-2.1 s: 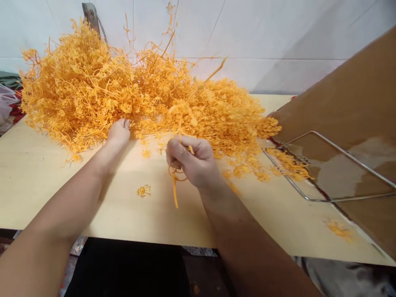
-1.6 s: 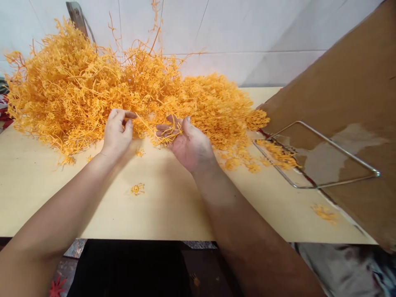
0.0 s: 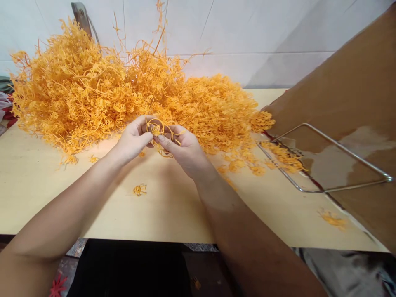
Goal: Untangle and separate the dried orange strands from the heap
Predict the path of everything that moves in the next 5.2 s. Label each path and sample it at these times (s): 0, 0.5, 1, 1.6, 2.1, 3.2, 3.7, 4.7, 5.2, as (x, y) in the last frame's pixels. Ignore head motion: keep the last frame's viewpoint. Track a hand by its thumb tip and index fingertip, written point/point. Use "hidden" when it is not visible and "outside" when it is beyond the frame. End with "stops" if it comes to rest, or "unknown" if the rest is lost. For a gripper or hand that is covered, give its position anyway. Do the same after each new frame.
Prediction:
short dried orange branching strand: (160, 134) (159, 132) (161, 135) (161, 140) (172, 133) (229, 141) (200, 133) (160, 196) outside
small curly orange sprig: (139, 190) (139, 190) (139, 190) (139, 190) (139, 190) (139, 190) (139, 190) (120, 190) (43, 251)
left hand: (156, 136)/(160, 125) (163, 132)/(158, 128) (160, 134)/(162, 127) (157, 143)/(166, 133) (156, 132)/(155, 134) (155, 140)/(151, 143) (150, 170)/(143, 167) (125, 184)/(127, 188) (34, 269)/(31, 282)
right hand: (156, 136)/(160, 133) (156, 138)/(163, 136) (158, 137)/(161, 142) (164, 137)/(169, 142) (167, 126)/(174, 140) (226, 99)/(224, 127) (214, 102)/(202, 120) (168, 203)/(144, 199) (147, 209)/(132, 199)

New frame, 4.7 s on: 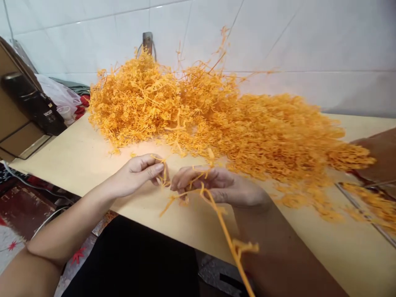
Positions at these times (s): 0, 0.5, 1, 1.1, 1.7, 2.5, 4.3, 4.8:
short dried orange branching strand: (199, 190) (59, 259) hidden hidden hidden hidden hidden hidden
small curly orange sprig: (163, 175) (85, 209) hidden hidden hidden hidden hidden hidden
left hand: (171, 170)/(167, 178) (79, 218)/(75, 227) unknown
right hand: (206, 196)/(181, 190) (179, 202)/(163, 192) (172, 195)/(163, 191) (170, 194)/(163, 190) (167, 188)/(165, 184) (166, 169)/(168, 173) unknown

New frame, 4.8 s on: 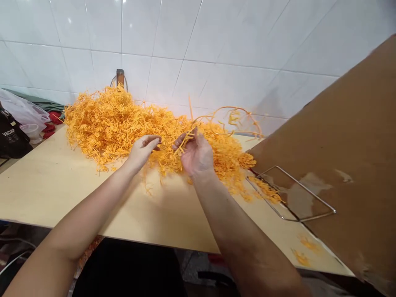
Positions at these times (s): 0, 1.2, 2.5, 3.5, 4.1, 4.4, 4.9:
long tangled dried orange strand: (189, 139) (151, 184) (175, 179) (171, 182) (173, 186) stops
left hand: (158, 140)/(161, 140) (151, 141)/(155, 142) (160, 153)/(162, 147) (156, 154)/(160, 147) (158, 155)/(160, 153) (154, 151)/(155, 150) (164, 155)/(157, 162)
right hand: (194, 125)/(189, 135) (169, 168)/(159, 166) (170, 150)/(166, 153) (158, 156)/(160, 158) (153, 161)/(158, 161) (159, 158)/(163, 160) (159, 156)/(164, 164)

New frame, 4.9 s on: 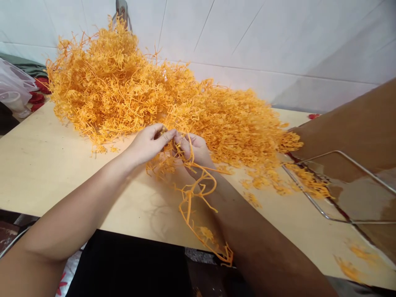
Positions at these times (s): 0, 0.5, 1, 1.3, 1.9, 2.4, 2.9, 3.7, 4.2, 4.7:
long tangled dried orange strand: (187, 175) (187, 175) (181, 178) (188, 173) (188, 172) (185, 173) (191, 173) (192, 178) (180, 187) (177, 197)
small dried orange tuft: hidden hidden hidden hidden hidden hidden hidden (177, 138) (263, 65) (245, 70)
left hand: (177, 132)/(167, 141) (177, 143)/(168, 155) (183, 163)/(164, 172) (177, 160)/(175, 165) (174, 143)/(171, 151) (169, 142)/(162, 152) (169, 148)/(162, 154) (179, 127)/(162, 144) (262, 62)/(259, 85) (238, 82)/(238, 79)
right hand: (171, 133)/(176, 145) (169, 134)/(170, 140) (159, 141)/(165, 146) (171, 132)/(173, 140) (172, 134)/(173, 141) (171, 133)/(172, 143) (171, 134)/(175, 149) (177, 125)/(180, 144) (151, 144)/(159, 150) (149, 153)/(151, 147)

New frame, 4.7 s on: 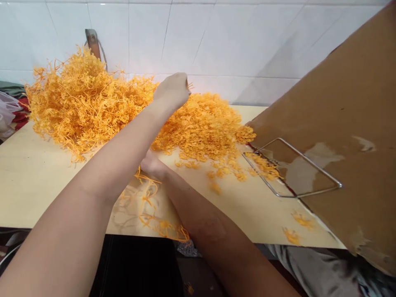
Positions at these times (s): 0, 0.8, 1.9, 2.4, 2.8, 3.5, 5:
long tangled dried orange strand: (147, 194) (151, 172) (147, 179) (151, 182) (151, 176) (148, 180) (147, 181)
left hand: (187, 94)/(185, 92) (117, 140)/(119, 140) (137, 163)/(133, 169) (139, 168)/(130, 175) (138, 163)/(140, 166) (135, 153)/(126, 154) (131, 145)/(127, 148)
right hand: (120, 159)/(123, 153) (139, 139)/(146, 146) unknown

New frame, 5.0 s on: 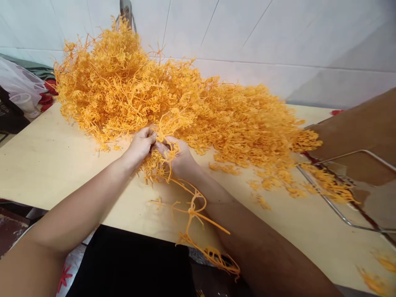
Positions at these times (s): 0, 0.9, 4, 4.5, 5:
long tangled dried orange strand: (178, 180) (175, 183) (177, 181) (175, 184) (174, 186)
small dried orange tuft: hidden hidden (200, 166) (283, 78) hidden
left hand: (161, 136)/(157, 139) (172, 140)/(158, 144) (197, 165)/(179, 171) (299, 74)/(272, 100) (271, 79)/(264, 91)
right hand: (151, 144)/(163, 151) (162, 152)/(162, 150) (169, 131)/(174, 138) unknown

